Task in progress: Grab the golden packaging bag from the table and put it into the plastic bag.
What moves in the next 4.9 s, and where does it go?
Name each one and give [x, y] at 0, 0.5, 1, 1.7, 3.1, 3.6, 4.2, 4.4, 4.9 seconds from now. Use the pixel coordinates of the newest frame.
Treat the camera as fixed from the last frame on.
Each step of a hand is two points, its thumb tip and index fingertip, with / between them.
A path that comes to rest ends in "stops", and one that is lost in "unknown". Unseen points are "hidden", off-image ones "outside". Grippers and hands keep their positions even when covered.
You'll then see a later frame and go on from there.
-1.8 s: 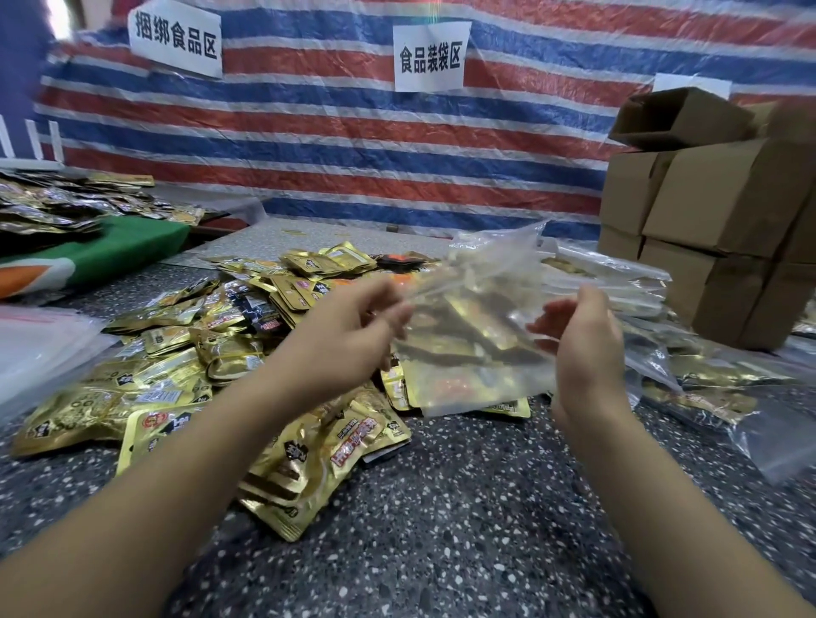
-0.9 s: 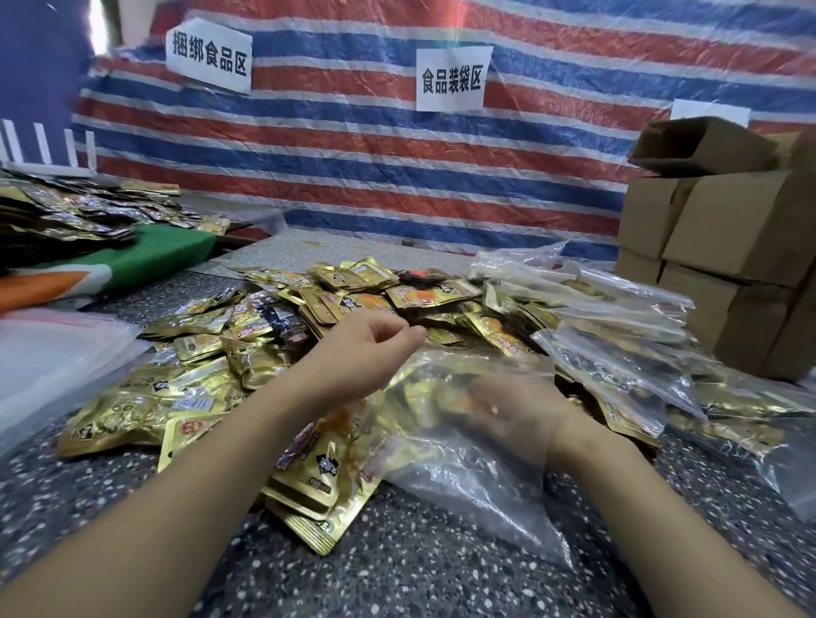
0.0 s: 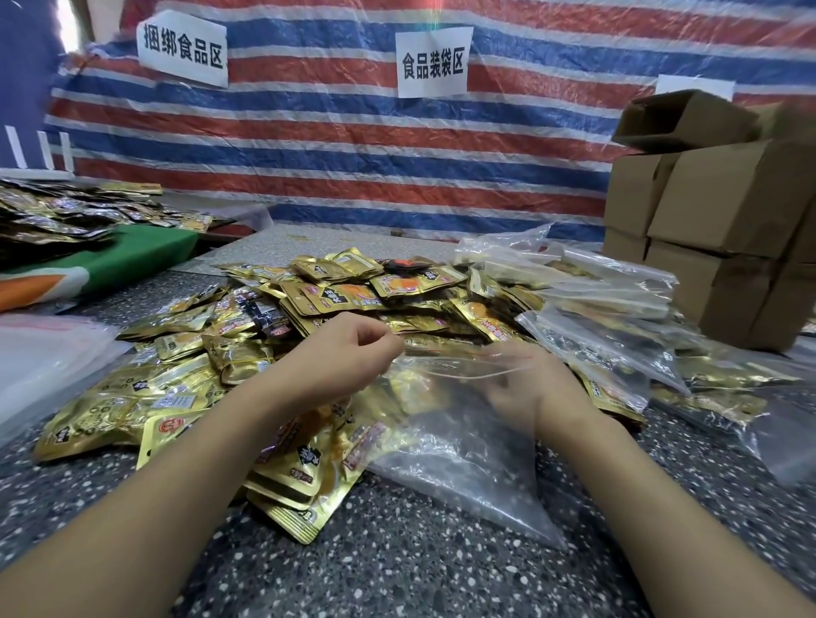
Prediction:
transparent zip bag: [462, 433] [479, 448] [480, 443] [457, 410] [452, 345] [449, 370] [449, 391] [442, 389] [441, 380]
golden snack packet bundle: hidden [537, 292] [495, 323] [498, 341] [423, 427] [430, 430] [436, 469] [434, 464] [432, 463]
left hand: [401, 340]/[380, 371] [426, 358]/[394, 383] [416, 344]/[396, 372] [411, 320]/[423, 336] [377, 249]/[405, 275] [388, 282]/[410, 308] [381, 289]/[400, 311] [379, 285]/[396, 300] [378, 276]/[392, 293]
right hand: [471, 366]/[471, 369] [557, 274]/[540, 280] [500, 329]/[489, 306] [495, 340]/[487, 323] [555, 284]/[514, 250] [520, 296]/[505, 301] [508, 326]/[493, 328] [455, 345]/[445, 329] [428, 360]/[432, 351]

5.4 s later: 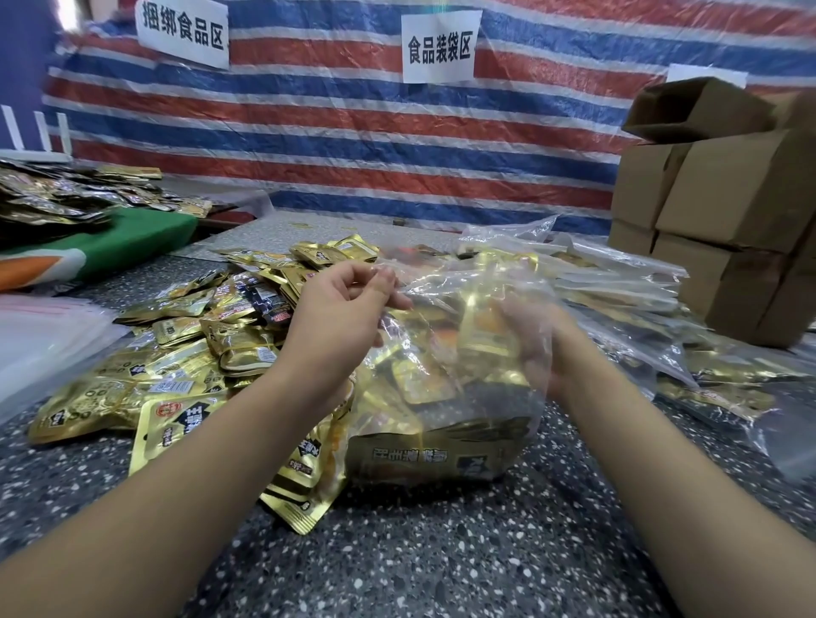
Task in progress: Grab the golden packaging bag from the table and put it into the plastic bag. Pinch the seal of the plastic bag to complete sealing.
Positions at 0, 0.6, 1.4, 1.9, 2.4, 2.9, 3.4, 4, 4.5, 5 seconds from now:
transparent zip bag: [446, 370] [466, 411] [445, 394] [446, 395] [439, 393] [443, 389] [450, 341] [454, 329] [460, 330] [456, 319]
golden snack packet bundle: [436, 454] [443, 484] [431, 451] [424, 456] [428, 453] [427, 453] [436, 421] [432, 425] [438, 426] [428, 415]
golden snack packet bundle: [495, 325] [568, 272] [512, 292] [499, 338] [478, 355] [456, 389] [443, 375] [449, 365] [456, 358] [451, 353]
left hand: [389, 270]/[397, 284] [440, 319]/[436, 309] [418, 292]/[429, 288] [412, 298]/[427, 306] [404, 286]/[430, 303] [414, 283]/[437, 304] [399, 242]/[422, 258] [429, 236]/[445, 259] [445, 281]/[465, 296] [431, 257]/[445, 270]
right hand: [488, 302]/[481, 306] [579, 252]/[551, 260] [529, 286]/[506, 288] [506, 324]/[480, 318] [480, 334]/[460, 317] [449, 333]/[471, 364] [473, 314]/[482, 323] [494, 282]/[496, 288] [513, 249]/[524, 263] [515, 242]/[536, 256]

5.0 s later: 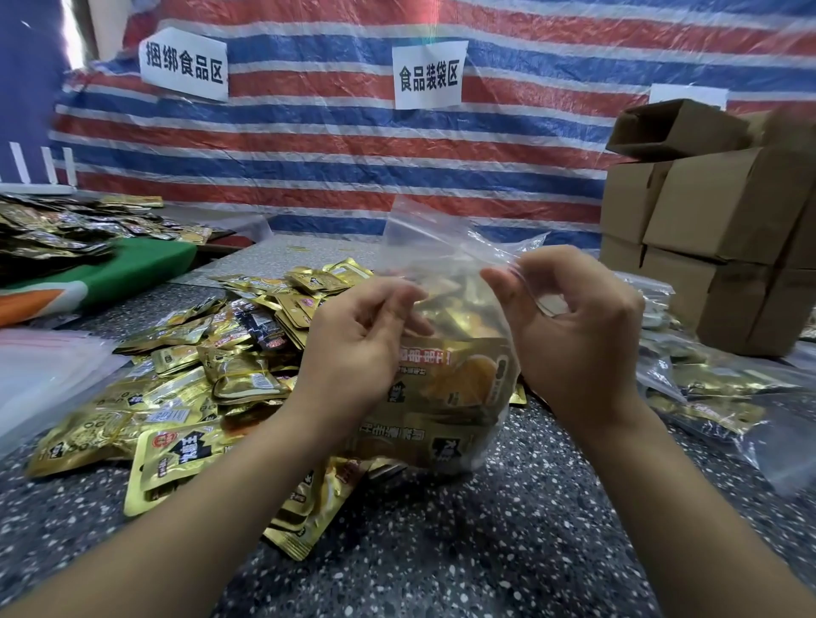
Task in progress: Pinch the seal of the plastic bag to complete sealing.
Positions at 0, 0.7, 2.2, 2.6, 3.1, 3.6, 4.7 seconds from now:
transparent zip bag: [440, 344] [440, 374] [452, 414] [450, 416] [427, 397] [421, 396] [430, 399]
golden snack packet bundle: [414, 440] [427, 489] hidden hidden hidden hidden hidden
golden snack packet bundle: [436, 377] [433, 434] [419, 480] [417, 477] [411, 462] stops
left hand: [413, 286]/[428, 297] [395, 269]/[421, 280] [391, 281]/[405, 311] [385, 277]/[398, 310] [361, 271]/[372, 305] [355, 271]/[370, 301] [365, 279]/[375, 312]
right hand: [493, 269]/[514, 281] [487, 275]/[491, 260] [399, 289]/[411, 312] [391, 291]/[407, 314] [419, 304]/[438, 324] [465, 323]/[483, 344] [504, 350]/[513, 364]

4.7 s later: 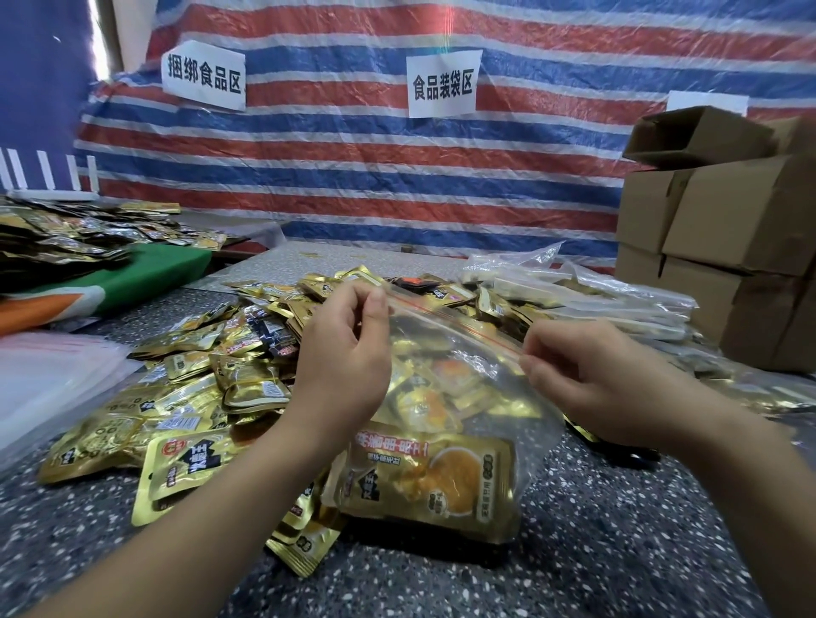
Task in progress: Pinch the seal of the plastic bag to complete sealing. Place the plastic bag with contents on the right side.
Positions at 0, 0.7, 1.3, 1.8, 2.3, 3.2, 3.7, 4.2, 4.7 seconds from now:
transparent zip bag: [444, 414] [445, 431] [444, 448] [481, 310] [531, 265] [538, 275] [545, 285] stops
golden snack packet bundle: [423, 478] [423, 491] [430, 497] [483, 322] hidden hidden hidden hidden hidden
left hand: [378, 289]/[388, 322] [426, 304]/[426, 361] [429, 300]/[445, 344] [354, 285]/[374, 291] [410, 331]/[422, 336] [420, 353]/[428, 373] [425, 349]/[418, 385] [286, 303]/[272, 318] [108, 367]/[45, 339]
right hand: [521, 364]/[530, 379] [480, 353]/[499, 384] [416, 437]/[441, 430] [500, 292]/[491, 298] [542, 253]/[542, 253] [515, 285]/[522, 307] [483, 349]/[505, 409] [453, 363]/[485, 421] [444, 367]/[483, 424]

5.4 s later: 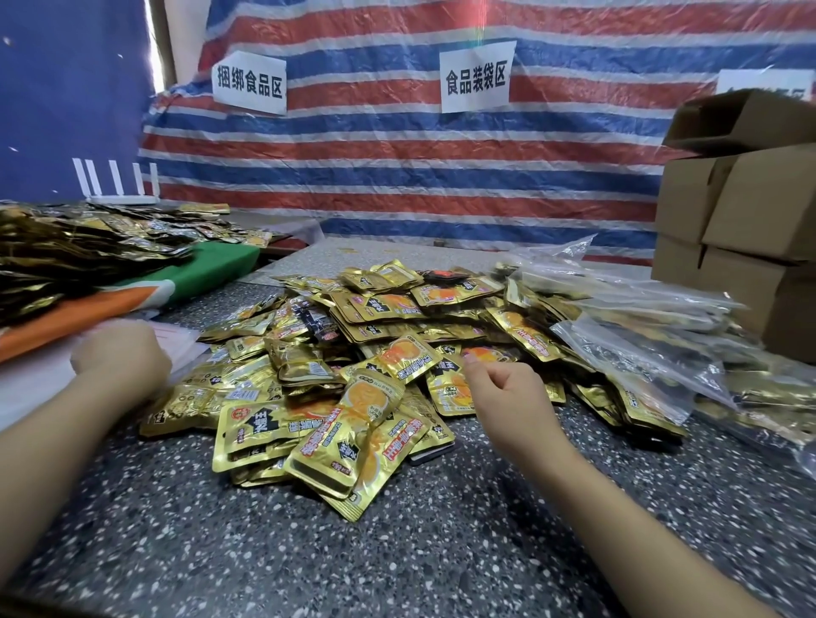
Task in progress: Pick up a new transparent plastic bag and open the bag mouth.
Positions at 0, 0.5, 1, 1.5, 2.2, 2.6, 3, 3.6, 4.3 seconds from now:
transparent zip bag: [83, 370] [323, 249] [485, 396] [497, 397] [500, 382] [494, 387] [497, 382] [506, 362] [494, 379]
left hand: [144, 353]/[133, 354] [312, 250]/[318, 250] [481, 365]/[496, 355] [504, 363]/[509, 393] [490, 370]/[460, 387] [491, 391]/[455, 408] [492, 375]/[485, 412] [470, 337]/[472, 329] [448, 344]/[448, 364]
right hand: [466, 355]/[499, 405] [470, 354]/[503, 398] [526, 333]/[508, 372] [510, 363]/[505, 375] [479, 349]/[474, 374] [473, 377]/[468, 395] [474, 372]/[473, 390] [535, 334]/[535, 369] [558, 301]/[549, 351]

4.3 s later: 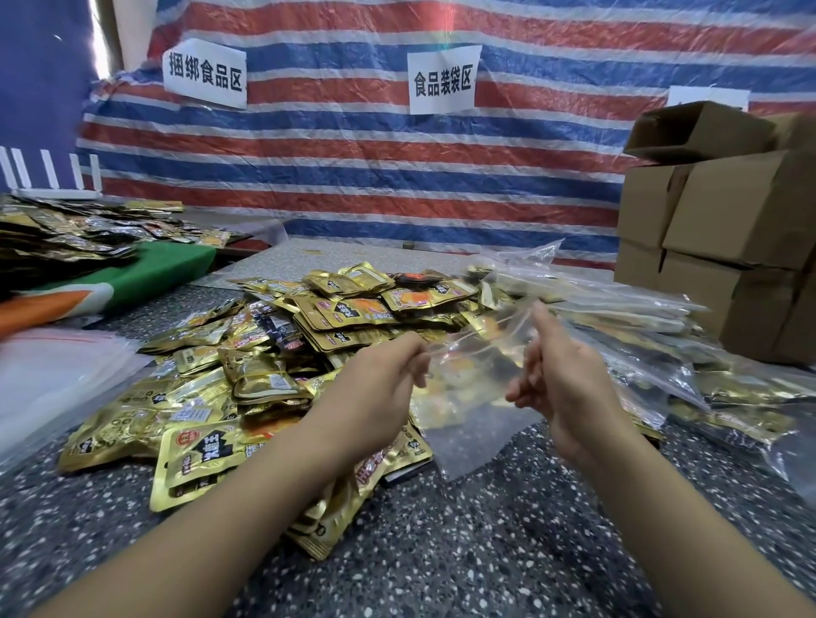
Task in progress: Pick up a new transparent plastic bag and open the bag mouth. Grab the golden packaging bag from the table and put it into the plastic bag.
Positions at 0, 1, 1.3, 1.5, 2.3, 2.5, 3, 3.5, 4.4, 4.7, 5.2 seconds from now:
transparent zip bag: [474, 389] [450, 405] [461, 431] [459, 427] [496, 428] [505, 427] [497, 432] [509, 454] [484, 437] [483, 436] [478, 419]
golden snack packet bundle: [427, 296] [427, 296] [411, 299] [414, 295] [477, 248] [510, 252] [495, 324] [516, 369] [468, 459] [465, 458] [471, 450]
left hand: [425, 352]/[425, 374] [428, 364]/[420, 382] [428, 363]/[428, 389] [429, 360]/[416, 375] [425, 355]/[422, 372] [426, 352]/[428, 368] [413, 335]/[417, 350] [426, 341]/[420, 346] [416, 326]/[422, 328] [418, 330]/[423, 339] [409, 309]/[412, 317]
right hand: [539, 305]/[532, 358] [434, 290]/[436, 312] [428, 303]/[425, 316] [426, 288]/[428, 295] [477, 252]/[470, 255] [519, 260]/[509, 250] [505, 326]/[492, 318] [517, 358]/[509, 355] [489, 363]/[503, 372] [461, 326]/[487, 374] [466, 323]/[479, 344]

